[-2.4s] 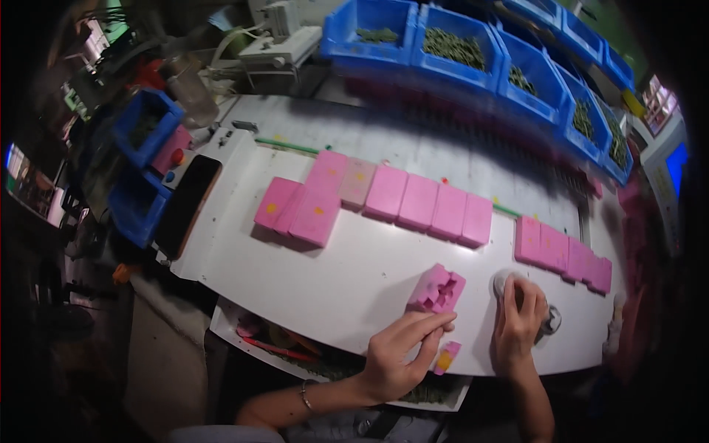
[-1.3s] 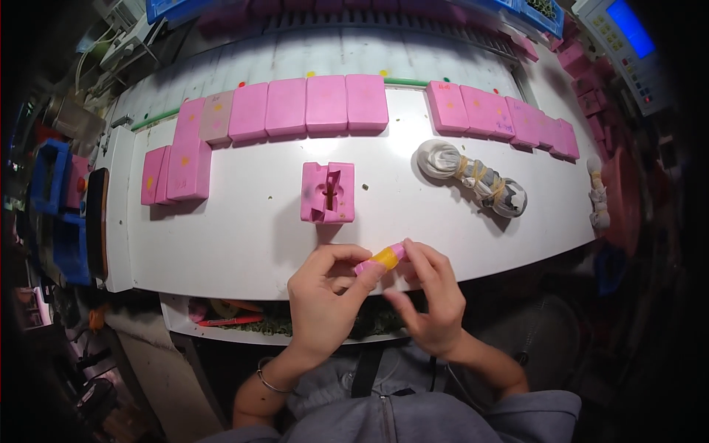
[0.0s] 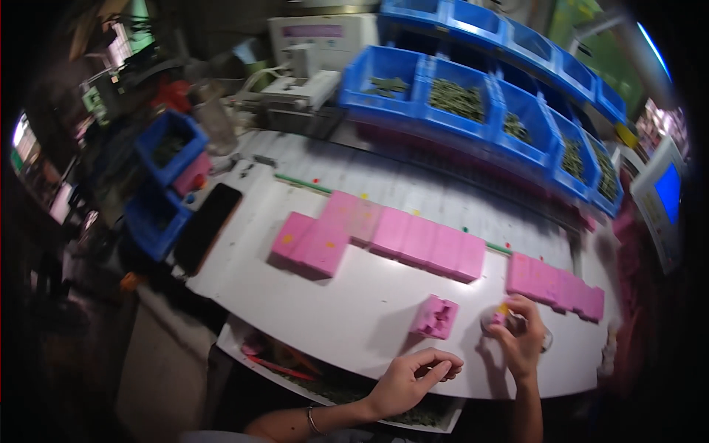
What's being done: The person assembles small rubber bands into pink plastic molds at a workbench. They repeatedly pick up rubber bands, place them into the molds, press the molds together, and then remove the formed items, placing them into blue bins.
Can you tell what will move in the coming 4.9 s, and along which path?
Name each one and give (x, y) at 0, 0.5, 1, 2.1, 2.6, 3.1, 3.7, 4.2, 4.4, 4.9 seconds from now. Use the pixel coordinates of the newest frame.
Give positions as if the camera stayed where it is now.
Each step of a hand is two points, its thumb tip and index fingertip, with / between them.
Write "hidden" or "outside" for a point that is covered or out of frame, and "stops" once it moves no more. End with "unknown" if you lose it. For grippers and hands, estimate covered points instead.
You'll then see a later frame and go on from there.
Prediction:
pink rubber mold: (435, 318) (441, 320) (452, 334) (440, 334) (446, 322) (444, 335) (451, 328) (455, 340) (448, 340) (433, 333)
tied white cloth powder pouch: (515, 330) (515, 330) (515, 330) (475, 338) (474, 341) (485, 330) (520, 337) stops
pink and yellow mold core: (501, 315) (501, 320) hidden hidden hidden hidden (467, 344) (464, 340) (479, 339) (442, 334)
left hand: (447, 365)/(458, 363) (445, 320)/(437, 287) (453, 327)/(449, 296) (426, 372)/(442, 298) (432, 366)/(445, 293) (444, 364)/(448, 292) (442, 357)/(454, 298) (439, 351)/(445, 322) (426, 359)/(438, 319) (416, 364)/(418, 319)
right hand: (490, 329)/(510, 304) (495, 321)/(511, 295) (464, 338)/(470, 316) (464, 357)/(451, 331) (465, 367)/(445, 337) (472, 348)/(457, 323) (483, 361)/(495, 334) (445, 360)/(457, 327) (450, 364)/(491, 306) (437, 357)/(461, 290)

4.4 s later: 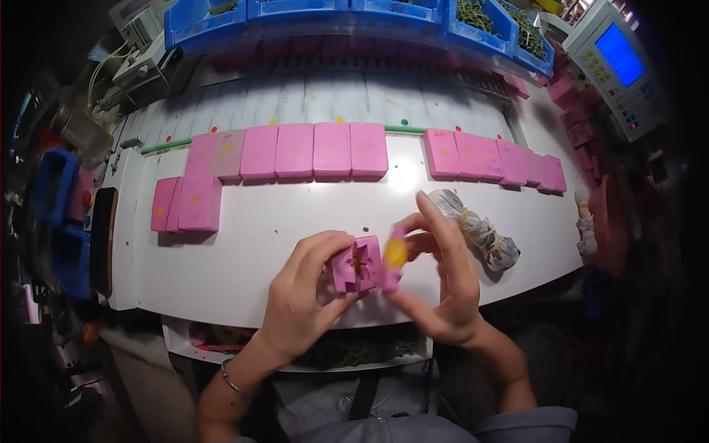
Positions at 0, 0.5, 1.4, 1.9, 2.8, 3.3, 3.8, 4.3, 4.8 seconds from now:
pink rubber mold: (356, 266) (323, 263) (339, 271) (225, 189) (137, 99) hidden hidden hidden hidden
pink rubber mold: (199, 204) (199, 204) (199, 204) (199, 204) (220, 222) (329, 269) (297, 268) (308, 270) (316, 264)
pink and yellow mold core: (394, 257) (344, 261) hidden hidden hidden hidden hidden hidden hidden
larger pink and yellow core half: hidden hidden hidden hidden hidden hidden (312, 263) (326, 274) (335, 309)
green wax ring: hidden hidden hidden hidden hidden hidden (310, 263) (326, 265) (347, 295)
left hand: (358, 289)/(347, 238) (345, 300)/(325, 244) (339, 288)/(335, 247) (228, 176)/(257, 208) (245, 242)/(225, 201) (327, 291)/(321, 233) (320, 292)/(301, 234) (313, 297)/(298, 238) (326, 332)/(324, 293)
right hand: (385, 290)/(409, 203) (371, 283)/(359, 193) (366, 287)/(351, 242) (333, 227)/(342, 157) (333, 235)/(325, 213) (318, 295)/(332, 281) (340, 283)/(315, 261) (337, 293)/(321, 236) (326, 327)/(344, 269)

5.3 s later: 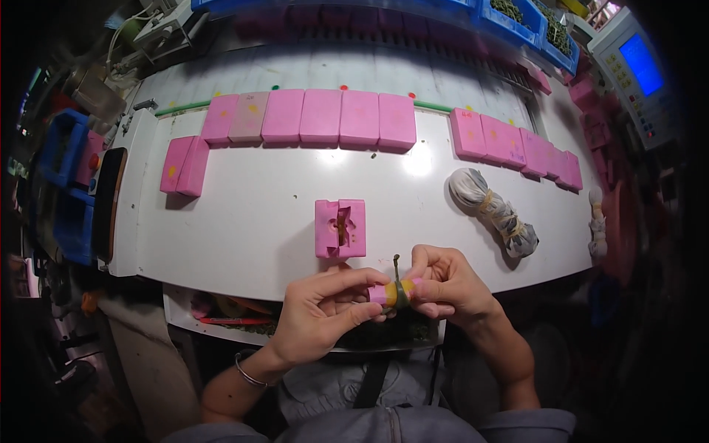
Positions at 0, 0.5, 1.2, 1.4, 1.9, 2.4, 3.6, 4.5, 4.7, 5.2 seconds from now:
larger pink and yellow core half: (384, 295) (393, 293) (408, 337) (320, 285) (364, 309) (361, 317) hidden (399, 284) (399, 280) (415, 289)
smaller pink and yellow core half: (412, 288) (442, 244) (442, 244) (442, 244) (442, 244) (442, 244) (442, 244) (434, 254) (429, 275) (438, 285)
green wax ring: (399, 291) (406, 292) (425, 332) (470, 312) (396, 300) (394, 314) (545, 32) hidden hidden hidden
left hand: (374, 308)/(384, 277) (383, 309)/(387, 276) (390, 342)/(404, 326) (341, 319)/(345, 305) (392, 316)/(398, 278) (400, 329)/(399, 289) (411, 274)/(416, 255) (387, 292)/(392, 264) (394, 292)/(395, 262) (412, 302)/(415, 270)
right hand: (409, 285)/(409, 284) (420, 281)/(421, 253) (406, 351)/(430, 322) (430, 328)/(458, 317) (393, 319)/(397, 302) (407, 321)/(411, 308) (550, 34)/(546, 39) (438, 261)/(438, 242) (432, 283)/(428, 259) (448, 290)/(447, 277)

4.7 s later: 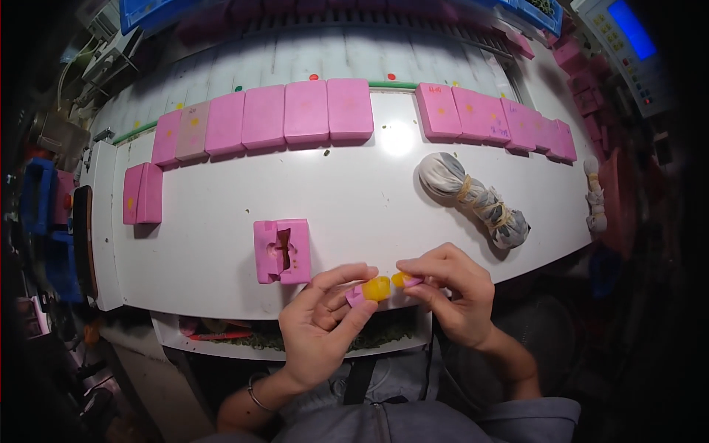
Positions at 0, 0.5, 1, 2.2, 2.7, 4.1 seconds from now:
pink rubber mold: (282, 250) (282, 250) (282, 250) (300, 250) (304, 245) (339, 241)
larger pink and yellow core half: (370, 291) (387, 301) (409, 301) (438, 167) (421, 189) (384, 239)
smaller pink and yellow core half: (405, 280) (415, 294) (419, 293) (439, 158) (431, 178) (392, 216)
left hand: (368, 303)/(365, 270) (387, 313)/(387, 279) (397, 312)/(405, 288) (315, 247)/(284, 202) (317, 245)/(277, 199) (360, 285)/(333, 204)
right hand: (411, 287)/(403, 264) (427, 297)/(423, 286) (426, 295)/(419, 287) (418, 182)/(421, 142) (422, 207)/(437, 163) (395, 196)/(399, 156)

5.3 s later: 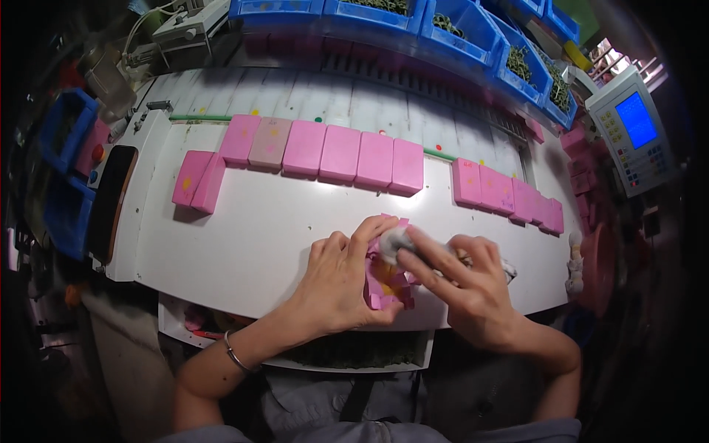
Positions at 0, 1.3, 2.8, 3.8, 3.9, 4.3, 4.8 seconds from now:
pink rubber mold: (388, 269) (423, 282) (400, 273) (202, 65) (197, 64) (182, 58) (184, 60)
large pink rubber mold: (198, 182) (198, 182) (198, 182) (198, 182) (198, 182) (198, 182) (303, 235)
tied white cloth powder pouch: (443, 257) (487, 258) stops
black rubber band: hidden hidden hidden (203, 176) (203, 176) (203, 176) (305, 242)
left hand: (390, 305)/(386, 218) (379, 302)/(383, 257) (358, 291)/(370, 253) (208, 84)/(193, 70) (205, 82)/(188, 65) (200, 77)/(177, 66) (320, 274)/(303, 186)
right hand: (432, 288)/(408, 255) (387, 316)/(426, 221) (397, 293)/(393, 254) (354, 246)/(345, 222) (352, 253)/(341, 231) (347, 257)/(332, 239) (354, 253)/(344, 232)

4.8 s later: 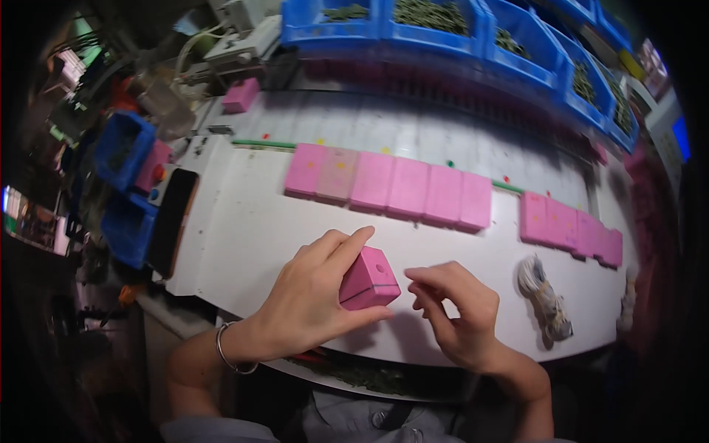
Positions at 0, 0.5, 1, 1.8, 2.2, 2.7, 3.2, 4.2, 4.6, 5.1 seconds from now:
large pink rubber mold: (368, 279) (404, 308) (422, 315) (445, 321) (443, 317) (424, 313) (429, 315) (433, 313) (445, 291) (452, 283)
black rubber band: (369, 289) (407, 321) (442, 343) (503, 247) stops
pink and blue core with wax ring: hidden hidden hidden hidden (448, 317) (441, 313) (454, 316) (454, 354) (414, 308) (393, 323)
left hand: (380, 312)/(371, 227) (406, 333)/(415, 254) (428, 338)/(438, 271) (421, 338)/(451, 287) (432, 342)/(436, 287) (412, 341)/(413, 278) (412, 346)/(415, 282) (416, 339)/(419, 277) (446, 314)/(445, 257) (395, 332)/(403, 299)
right hand: (416, 294)/(408, 275) (434, 320)/(434, 309) (441, 340)/(438, 333) (422, 347)/(435, 321) (460, 328)/(466, 279) (439, 340)/(448, 284) (446, 337)/(456, 287) (442, 360)/(452, 320) (435, 315)/(438, 289) (442, 336)/(445, 310)

